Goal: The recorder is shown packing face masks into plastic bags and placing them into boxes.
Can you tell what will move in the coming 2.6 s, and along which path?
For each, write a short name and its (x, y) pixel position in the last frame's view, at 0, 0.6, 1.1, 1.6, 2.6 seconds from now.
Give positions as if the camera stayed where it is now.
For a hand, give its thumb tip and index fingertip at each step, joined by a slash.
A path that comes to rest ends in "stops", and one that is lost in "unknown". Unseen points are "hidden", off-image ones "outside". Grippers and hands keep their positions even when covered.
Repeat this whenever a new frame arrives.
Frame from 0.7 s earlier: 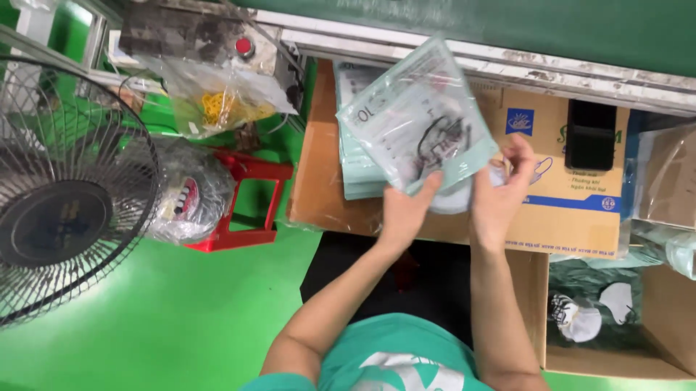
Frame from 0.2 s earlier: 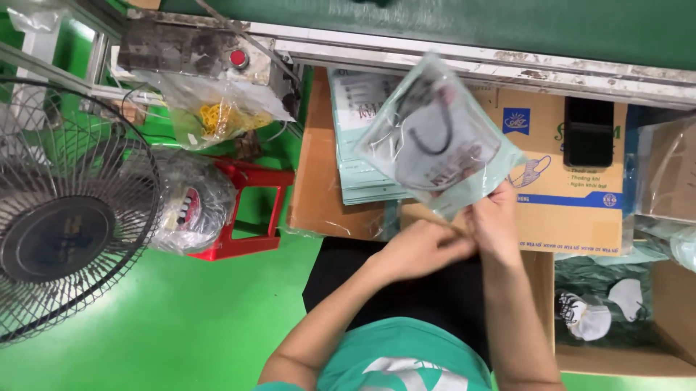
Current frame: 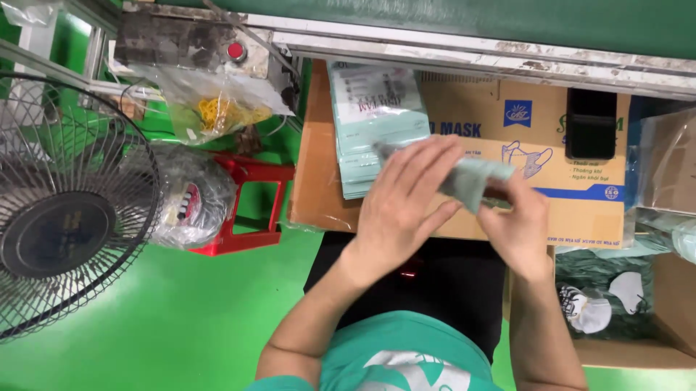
mint-green plastic mask pouch: (457, 179) (488, 210) (467, 211) (462, 207) hidden
stack of white face masks with black ear loops: (445, 151) (483, 229) (461, 229) (455, 224) hidden
left hand: (456, 203)/(458, 165) (448, 194)/(444, 189) (455, 195)/(450, 188) (442, 192)/(435, 176) (421, 171)/(406, 134)
right hand: (475, 190)/(487, 179) (542, 177)/(544, 183) (494, 191)/(493, 181) (495, 188)/(496, 180) (623, 67)/(650, 27)

